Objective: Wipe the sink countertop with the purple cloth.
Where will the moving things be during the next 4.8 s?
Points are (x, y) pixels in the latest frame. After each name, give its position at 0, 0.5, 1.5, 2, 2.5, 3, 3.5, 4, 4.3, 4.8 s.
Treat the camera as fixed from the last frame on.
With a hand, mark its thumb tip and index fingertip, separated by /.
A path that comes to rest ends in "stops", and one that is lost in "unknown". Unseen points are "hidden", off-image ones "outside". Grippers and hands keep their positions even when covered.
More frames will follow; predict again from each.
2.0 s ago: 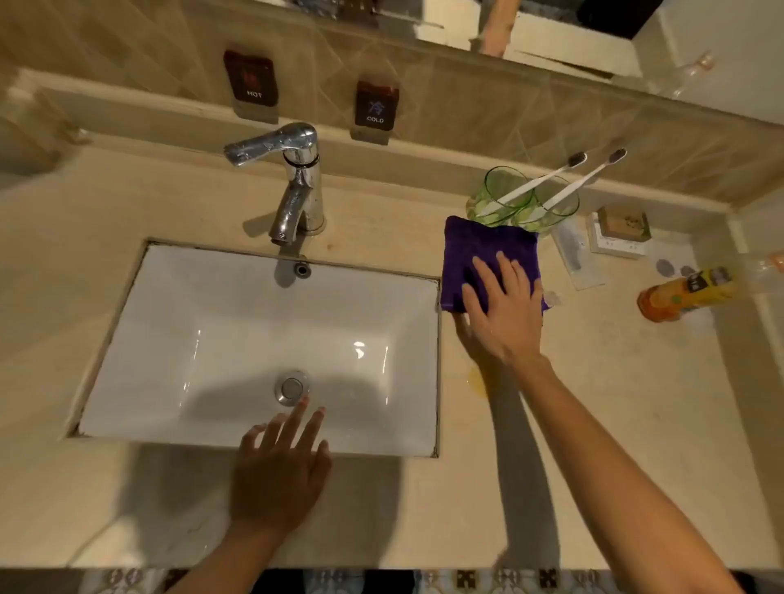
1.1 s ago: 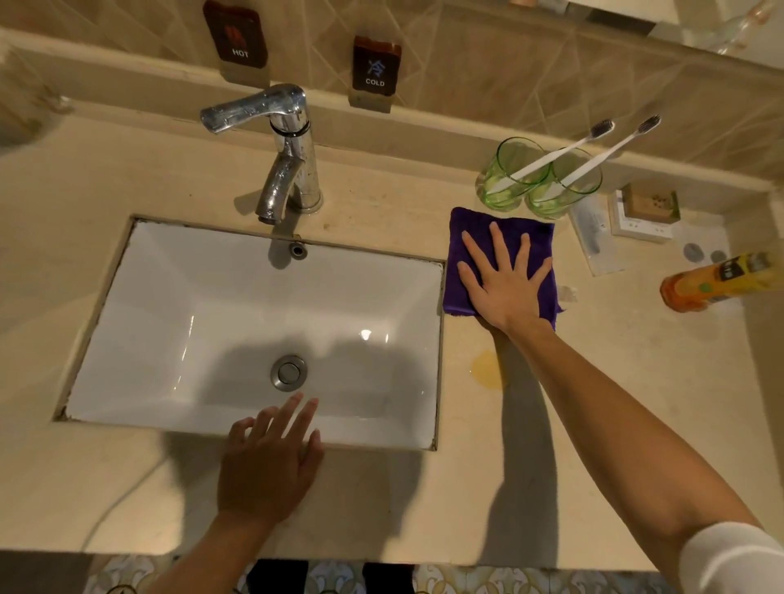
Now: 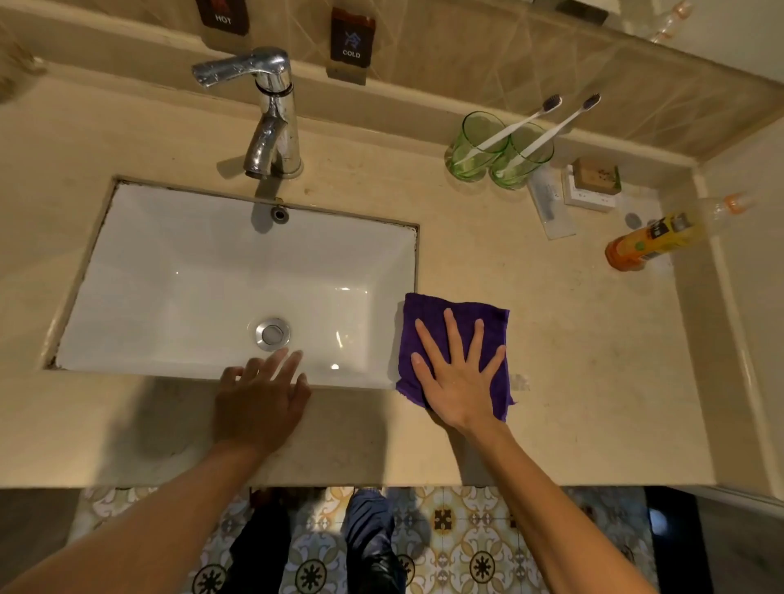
purple cloth: (454, 354) (453, 429) (471, 228) (474, 233) (490, 403) (490, 432) (463, 433) (265, 434) (238, 434) (455, 440)
left hand: (300, 380)/(294, 365) (301, 382)/(295, 370) (299, 379)/(294, 365) (296, 376)/(290, 364) (298, 382)/(293, 369) (240, 381)/(248, 352) (47, 364)/(57, 321) (47, 364)/(38, 322) (46, 364)/(34, 320) (46, 362)/(31, 317)
right hand: (419, 355)/(425, 319) (415, 433)/(422, 394) (437, 223)/(445, 198) (443, 231)/(450, 206) (455, 406)/(461, 368) (463, 417)/(472, 380) (431, 416)/(448, 380) (213, 418)/(240, 372) (188, 427)/(211, 381) (427, 427)/(440, 393)

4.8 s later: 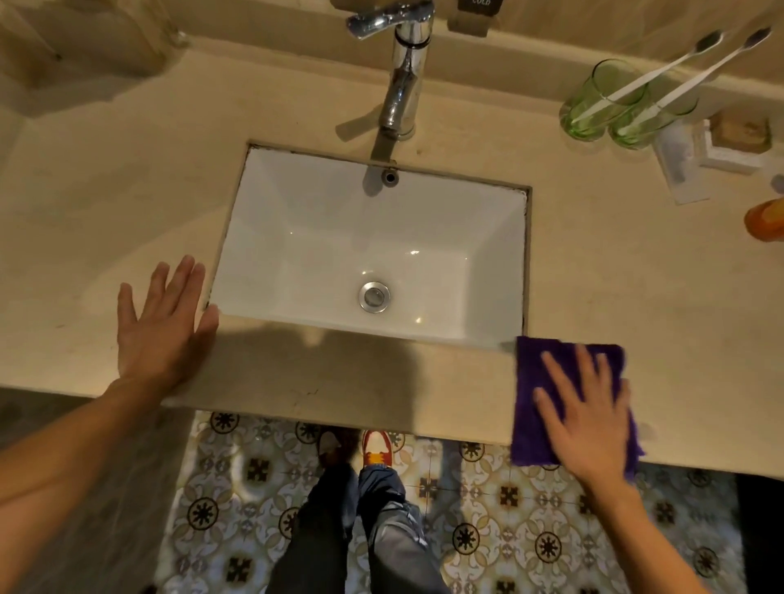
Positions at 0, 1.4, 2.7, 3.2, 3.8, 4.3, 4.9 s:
purple cloth: (573, 407) (196, 370) (224, 92) (201, 139) (152, 360) (164, 316) (203, 150)
left hand: (206, 304)/(191, 265) (112, 274)/(118, 239) (114, 273)/(117, 235) (117, 274)/(118, 234) (101, 269)/(107, 230) (107, 270)/(115, 231) (114, 277)/(118, 237)
right hand: (544, 391)/(552, 360) (142, 374)/(154, 329) (184, 71)/(203, 50) (156, 127)/(176, 99) (116, 371)/(125, 324) (128, 303)/(136, 265) (164, 131)/(173, 104)

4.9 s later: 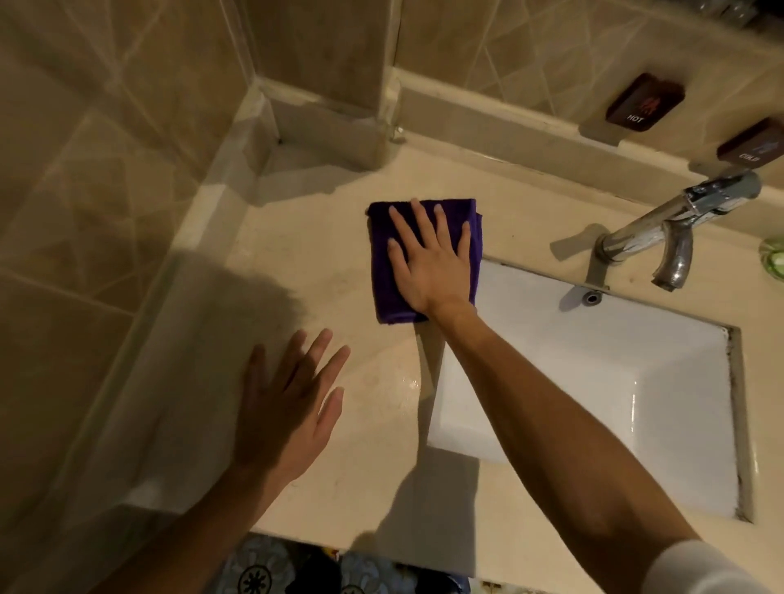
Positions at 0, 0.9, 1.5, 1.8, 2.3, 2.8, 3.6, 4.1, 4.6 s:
purple cloth: (425, 260) (442, 192) (566, 237) (559, 236) (457, 200) (566, 227) (464, 210) (566, 267) (676, 310)
left hand: (333, 395)/(336, 348) (379, 253)/(367, 214) (379, 257)/(371, 219) (380, 257)/(368, 219) (380, 256)/(367, 218) (380, 259)/(370, 221) (380, 256)/(367, 218) (382, 256)/(370, 222) (385, 255)/(375, 218)
right hand: (395, 239)/(399, 208) (408, 174)/(411, 146) (534, 220)/(544, 192) (528, 210)/(541, 183) (418, 178)/(429, 151) (532, 205)/(546, 181) (432, 196)/(437, 169) (545, 267)/(542, 239) (673, 303)/(669, 278)

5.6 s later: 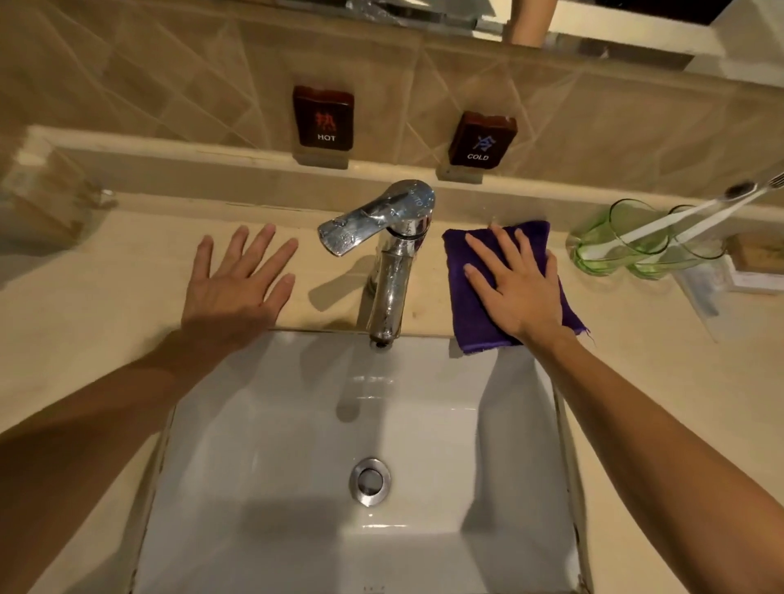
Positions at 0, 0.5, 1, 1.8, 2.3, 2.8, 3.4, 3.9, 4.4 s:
purple cloth: (508, 287) (507, 283) (460, 274) (494, 280) (530, 278) (470, 278) (494, 279) (508, 281) (594, 348)
left hand: (283, 278)/(289, 242) (280, 276)/(284, 240) (281, 277)/(284, 239) (282, 276)/(278, 252) (282, 277)/(279, 255) (282, 277)/(280, 248) (280, 280)/(280, 253) (282, 276)/(283, 240) (276, 274)/(279, 245)
right hand: (473, 264)/(473, 233) (470, 281)/(473, 244) (414, 262)/(420, 229) (450, 265)/(455, 232) (489, 267)/(493, 235) (425, 265)/(429, 231) (442, 263)/(452, 229) (472, 265)/(463, 237) (553, 337)/(548, 300)

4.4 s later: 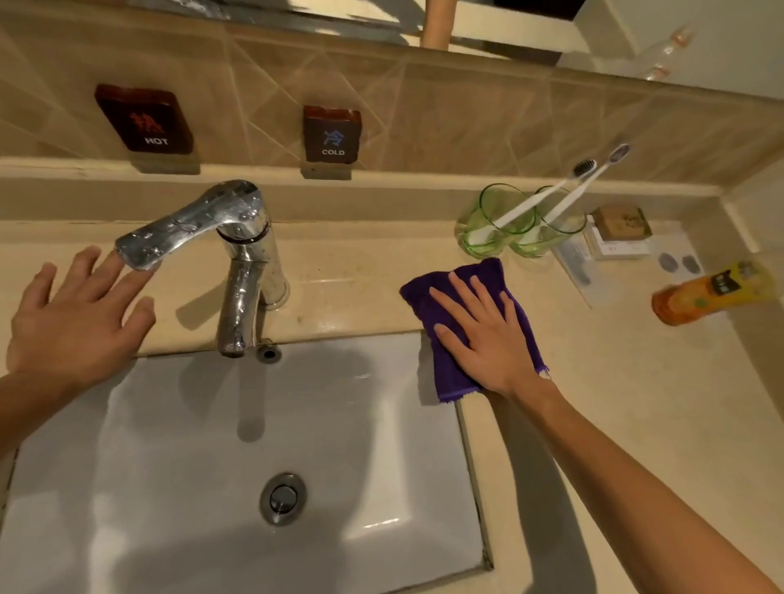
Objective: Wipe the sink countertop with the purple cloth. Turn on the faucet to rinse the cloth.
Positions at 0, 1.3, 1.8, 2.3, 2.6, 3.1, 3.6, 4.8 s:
purple cloth: (475, 329) (492, 318) (548, 509) (519, 398) (516, 398) (512, 397) (519, 395) (519, 395)
left hand: (137, 295)/(144, 263) (141, 297)/(148, 256) (147, 299)/(146, 266) (144, 296)/(151, 259) (140, 291)/(150, 256) (52, 334)/(100, 327) outside (10, 519)/outside
right hand: (442, 324)/(437, 288) (452, 309)/(454, 273) (508, 516)/(503, 461) (474, 396)/(474, 350) (475, 399)/(474, 350) (482, 374)/(482, 355) (336, 468)/(355, 425) (88, 267)/(112, 192)

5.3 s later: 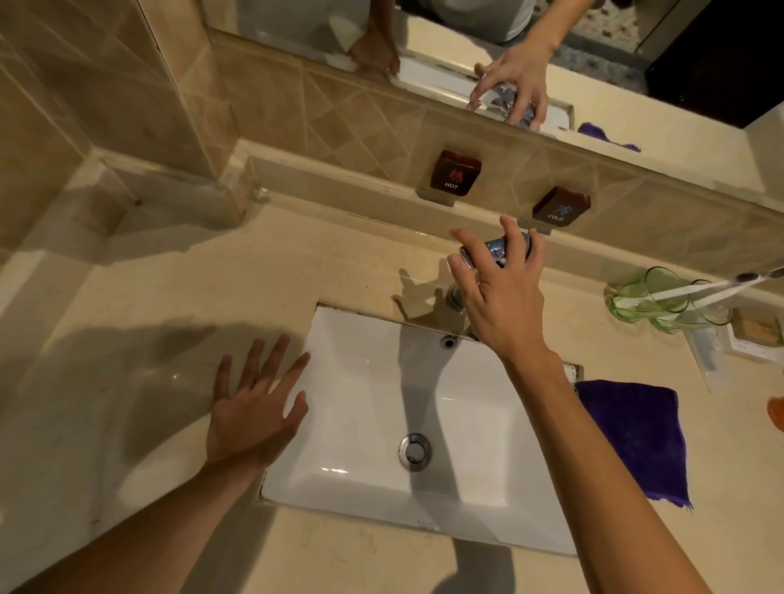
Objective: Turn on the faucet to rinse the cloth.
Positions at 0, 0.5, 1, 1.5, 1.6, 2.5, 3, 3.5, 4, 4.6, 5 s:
chrome faucet lever: (495, 250) (492, 245) (500, 245) (510, 245) stops
left hand: (298, 395)/(299, 351) (298, 394)/(297, 351) (305, 399)/(300, 352) (280, 307)/(286, 305) (285, 314)/(292, 300) (466, 556)/(445, 456) (566, 541)/(545, 446) (668, 487)/(639, 419) (654, 446)/(589, 408) (602, 428)/(594, 442) (611, 428)/(615, 440)
right hand: (463, 254)/(462, 230) (486, 236)/(478, 214) (478, 236)/(499, 208) (632, 250)/(605, 251) (693, 276)/(649, 264) (646, 561)/(683, 471) (748, 564)/(776, 485) outside (721, 456)/(728, 425) (667, 426)/(678, 440) (662, 427)/(661, 434)

